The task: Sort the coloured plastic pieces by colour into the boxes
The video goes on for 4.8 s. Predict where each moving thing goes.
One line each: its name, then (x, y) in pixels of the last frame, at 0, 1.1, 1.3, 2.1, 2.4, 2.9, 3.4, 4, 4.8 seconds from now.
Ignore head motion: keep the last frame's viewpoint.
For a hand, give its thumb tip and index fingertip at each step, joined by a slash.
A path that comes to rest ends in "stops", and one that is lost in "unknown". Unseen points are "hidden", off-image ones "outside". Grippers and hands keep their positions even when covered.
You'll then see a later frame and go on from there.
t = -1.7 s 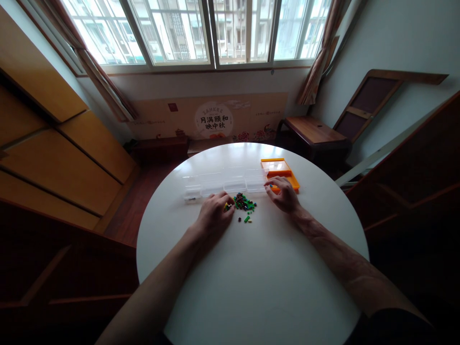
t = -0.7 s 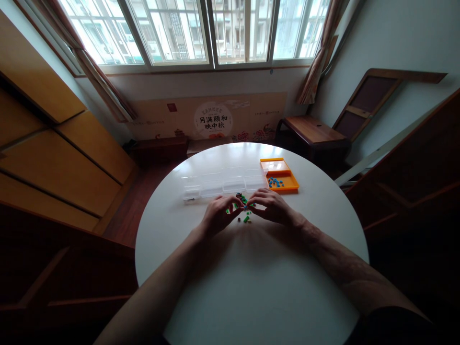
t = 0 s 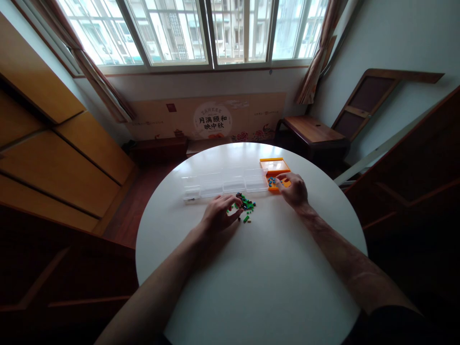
small blue plastic piece: hidden hidden hidden hidden (254, 204) (273, 180) (273, 179) hidden hidden
small blue plastic piece: hidden hidden hidden hidden hidden hidden (238, 204) (245, 205) (279, 180)
right hand: (276, 179)/(277, 181) (255, 203)/(254, 205) (258, 200)/(256, 202) (257, 204)/(254, 205) (256, 203)/(254, 206) (274, 179)/(273, 181) (274, 180)/(273, 181) (248, 209)/(248, 206) (278, 178)/(280, 181)

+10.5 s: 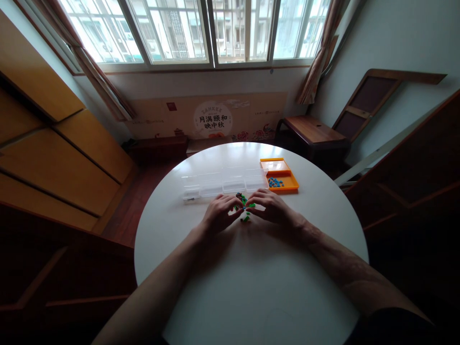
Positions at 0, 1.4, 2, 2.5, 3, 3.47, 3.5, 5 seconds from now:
left hand: (243, 208)/(241, 209) (239, 207)/(241, 205) (240, 207)/(241, 205) (238, 207)/(240, 205) (236, 205)/(238, 203) (235, 205)/(237, 203) (235, 204)/(236, 203) (232, 203)/(234, 200)
right hand: (247, 211)/(246, 208) (252, 205)/(245, 204) (253, 204)/(247, 205) (251, 206)/(250, 207) (251, 207)/(251, 207) (251, 206)/(251, 206) (252, 204)/(251, 205) (274, 182)/(275, 181)

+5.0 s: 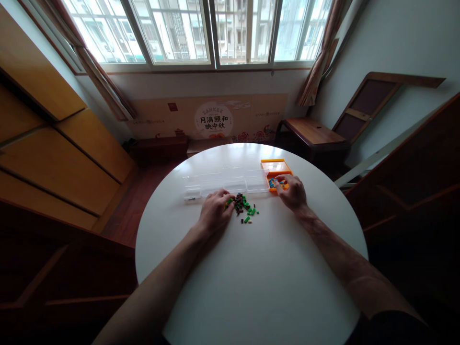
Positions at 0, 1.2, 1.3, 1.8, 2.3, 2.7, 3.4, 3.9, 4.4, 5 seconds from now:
small blue plastic piece: hidden hidden hidden hidden hidden hidden (236, 201) (241, 201) (247, 205) (273, 182)
left hand: (233, 203)/(236, 200) (233, 201)/(233, 203) (233, 201)/(233, 202) (233, 205)/(233, 203) (233, 205)/(234, 203) (234, 203)/(234, 204) (235, 202)/(234, 203) (242, 202)/(240, 204) (247, 208)/(243, 208) (238, 203)/(239, 201)
right hand: (276, 182)/(276, 181) (268, 187)/(266, 189) (268, 187)/(266, 190) (266, 188)/(264, 191) (266, 189)/(263, 192) (265, 190)/(263, 193) (262, 192)/(261, 196) (253, 205)/(253, 203) (251, 207)/(250, 208) (272, 183)/(271, 184)

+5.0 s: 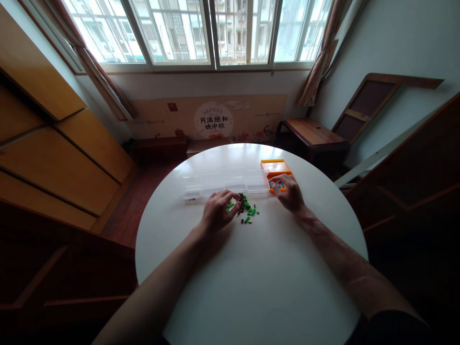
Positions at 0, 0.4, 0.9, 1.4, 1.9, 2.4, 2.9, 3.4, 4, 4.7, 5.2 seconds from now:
small blue plastic piece: hidden hidden hidden hidden hidden (245, 204) (264, 186) hidden hidden hidden hidden
small blue plastic piece: hidden hidden hidden hidden hidden hidden hidden hidden (242, 199) (271, 181) hidden
left hand: (238, 203)/(239, 201) (239, 206)/(243, 205) (237, 207)/(239, 208) (242, 210)/(244, 210) (244, 211)/(247, 212) (243, 209)/(245, 209) (237, 204)/(239, 205) (234, 203)/(237, 200) stops
right hand: (272, 183)/(271, 184) (252, 206)/(242, 201) (251, 208)/(245, 204) (252, 207)/(246, 207) (250, 208)/(247, 209) (248, 208)/(246, 208) (266, 186)/(264, 187) (257, 195)/(255, 196) (244, 202)/(242, 200) (272, 183)/(272, 183) (246, 195)/(243, 195)

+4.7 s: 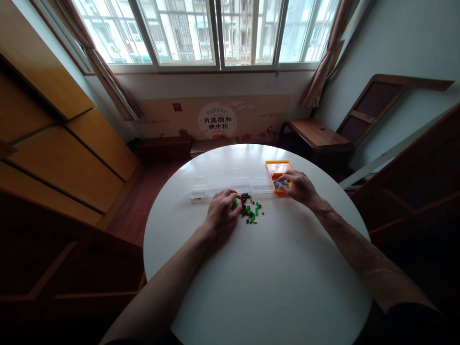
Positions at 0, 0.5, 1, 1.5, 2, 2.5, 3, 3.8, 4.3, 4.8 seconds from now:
small blue plastic piece: hidden hidden hidden hidden (245, 198) (261, 185) (279, 182) hidden hidden hidden
left hand: (239, 203)/(241, 200) (240, 203)/(243, 198) (238, 204)/(242, 201) (238, 203)/(241, 200) (238, 201)/(239, 200) (235, 200)/(236, 199) (233, 213)/(231, 200) (235, 216)/(234, 208) (234, 212)/(233, 210) (234, 212)/(233, 209)
right hand: (279, 183)/(279, 183) (253, 194)/(250, 195) (248, 197)/(244, 198) (247, 199)/(245, 200) (249, 200)/(246, 200) (262, 186)/(261, 189) (281, 184)/(279, 184) (260, 213)/(251, 208) (260, 211)/(256, 210) (261, 208)/(259, 206)

